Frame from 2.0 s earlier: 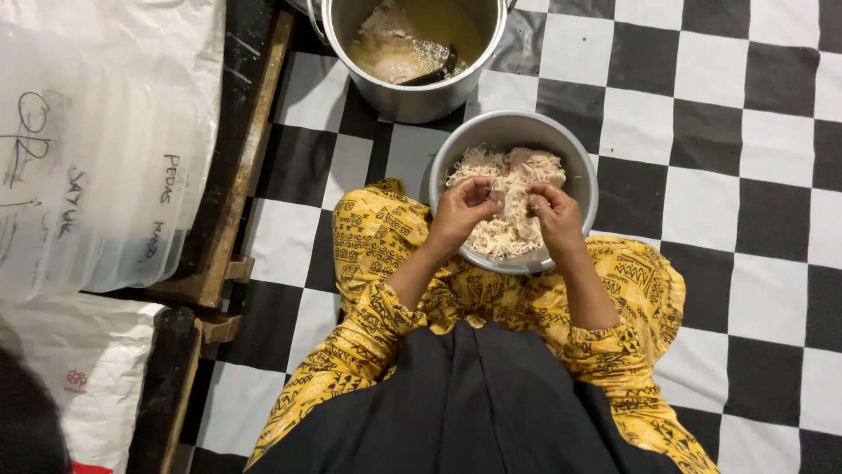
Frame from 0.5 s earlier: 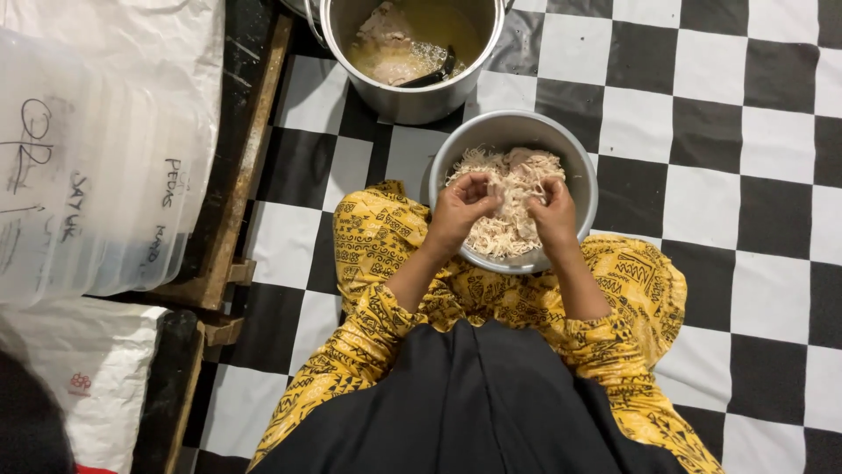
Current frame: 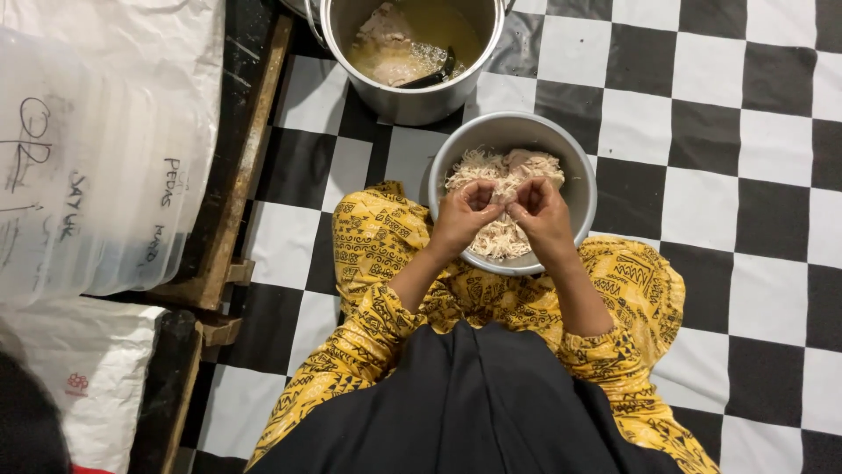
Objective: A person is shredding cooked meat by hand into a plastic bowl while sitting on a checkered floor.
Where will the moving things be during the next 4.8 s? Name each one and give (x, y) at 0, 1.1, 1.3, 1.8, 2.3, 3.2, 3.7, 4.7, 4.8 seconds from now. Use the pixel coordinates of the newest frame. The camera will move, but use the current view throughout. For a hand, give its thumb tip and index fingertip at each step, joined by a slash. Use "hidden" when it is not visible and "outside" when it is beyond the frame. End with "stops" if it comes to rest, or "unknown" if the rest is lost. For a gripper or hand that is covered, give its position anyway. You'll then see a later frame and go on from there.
piece of cooked chicken: (505, 198) (511, 192) (510, 196) (510, 196) (523, 194) (523, 195) (522, 198) stops
left hand: (504, 209)/(498, 186) (503, 206)/(496, 182) (507, 211)/(504, 183) (510, 212)/(505, 184) (518, 206)/(512, 176) (522, 209)/(518, 181) (521, 212)/(518, 182) (510, 209)/(509, 181) (511, 213)/(513, 184)
right hand: (508, 208)/(520, 194) (506, 213)/(516, 195) (518, 203)/(521, 187) (511, 215)/(524, 194) (520, 212)/(529, 189) (525, 208)/(529, 190) (517, 211)/(525, 198) (516, 216)/(521, 195) (514, 218)/(517, 196)

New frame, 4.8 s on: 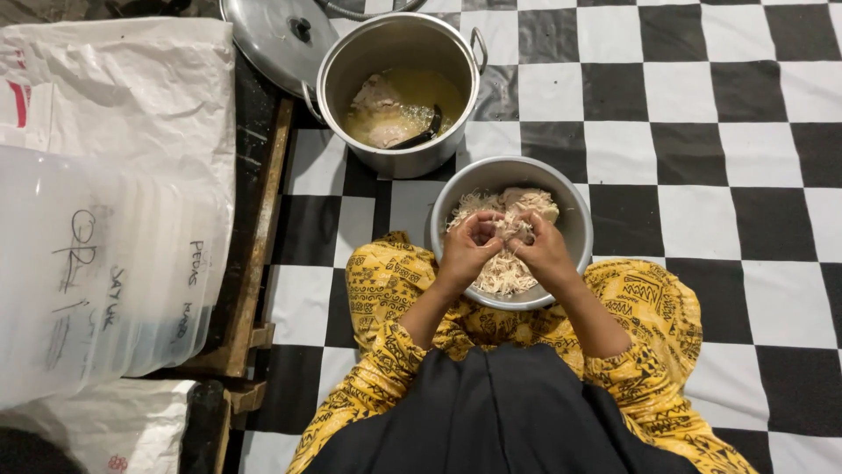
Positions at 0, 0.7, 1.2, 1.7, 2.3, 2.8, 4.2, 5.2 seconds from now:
pile of shredded chicken: (503, 255) (503, 255) (503, 255) (503, 255) (503, 255) (503, 255) (503, 255) (498, 234)
left hand: (504, 243)/(502, 216) (502, 239)/(492, 207) (500, 240)/(490, 210) (499, 240)/(484, 207) (495, 238)/(486, 209) (495, 237)/(485, 204) (494, 231)/(479, 192) (501, 273)/(499, 267)
right hand: (509, 247)/(509, 226) (518, 239)/(516, 224) (507, 241)/(511, 224) (502, 244)/(508, 230) (500, 237)/(506, 226) (502, 239)/(505, 227) (502, 236)/(505, 220) (514, 279)/(508, 262)

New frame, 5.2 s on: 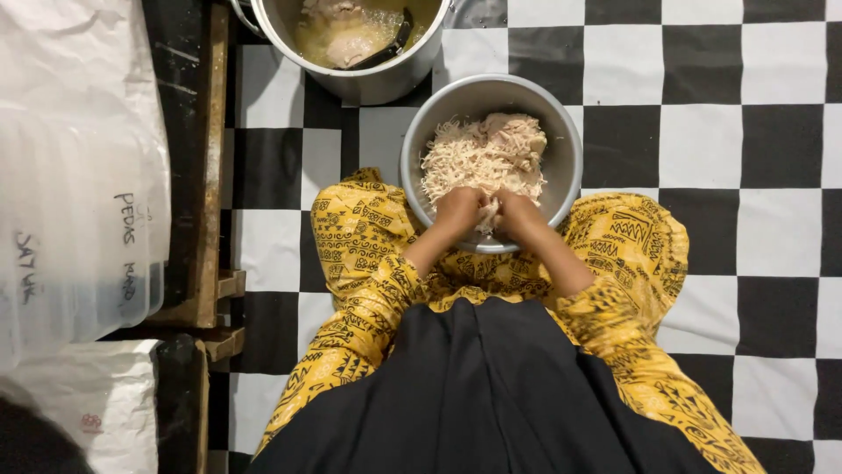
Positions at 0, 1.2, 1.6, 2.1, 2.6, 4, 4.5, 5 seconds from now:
piece of cooked chicken: hidden hidden hidden hidden (502, 186) (471, 185) (467, 185) (465, 186)
pile of shredded chicken: (479, 175) (484, 182) (485, 186) (486, 185) (471, 202) stops
left hand: (482, 216)/(481, 209) (479, 191)/(477, 192) (476, 187)/(465, 182) (470, 169)/(463, 162) (491, 197)/(488, 183) (476, 197)/(466, 167) (468, 194)/(453, 157) (467, 194)/(450, 153)
right hand: (495, 224)/(489, 206) (511, 174)/(511, 173) (494, 178)/(491, 168) (507, 191)/(515, 180) (516, 190)/(508, 164) (480, 194)/(482, 174) (490, 189)/(487, 177) (487, 187)/(485, 178)

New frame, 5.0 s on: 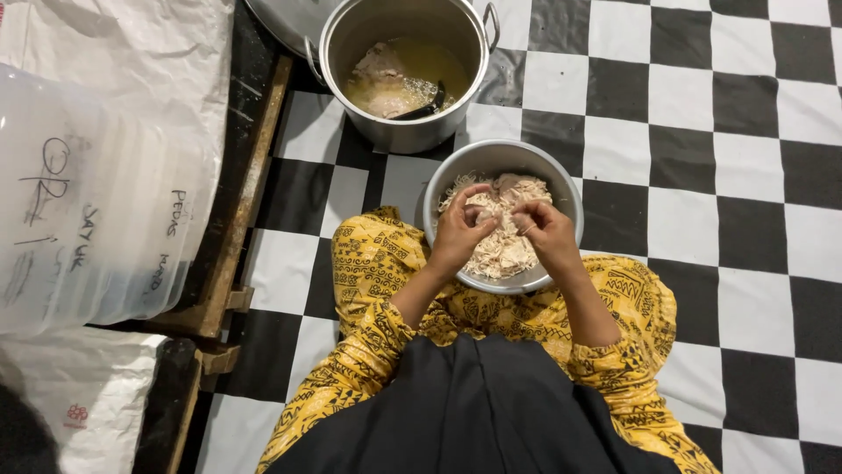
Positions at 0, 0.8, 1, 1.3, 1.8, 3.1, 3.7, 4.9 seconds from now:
right hand: (514, 220)/(513, 213) (520, 217)/(512, 209) (507, 226)/(507, 215) (524, 219)/(513, 213) (518, 227)/(511, 221) (498, 232)/(505, 212) stops

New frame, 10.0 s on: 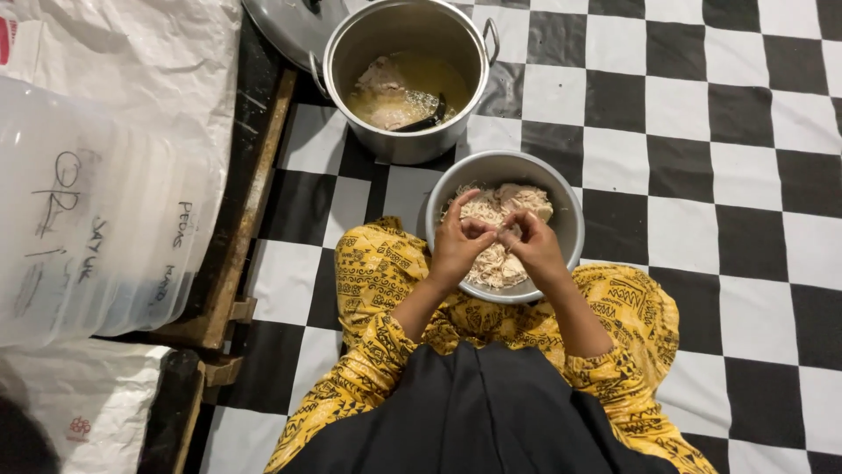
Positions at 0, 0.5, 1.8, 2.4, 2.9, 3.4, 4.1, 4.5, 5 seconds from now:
left hand: (495, 235)/(477, 188) (501, 236)/(487, 193) (493, 232)/(492, 219) (491, 229)/(491, 209) (488, 239)/(488, 207) (492, 238)/(483, 193) (488, 235)/(475, 185) (486, 236)/(477, 189) (483, 236)/(491, 226)
right hand: (501, 240)/(504, 228) (506, 232)/(506, 222) (512, 228)/(513, 204) (510, 222)/(513, 206) (497, 237)/(500, 220) (504, 236)/(504, 223) (506, 239)/(505, 226) (514, 238)/(509, 227) (529, 225)/(523, 216)

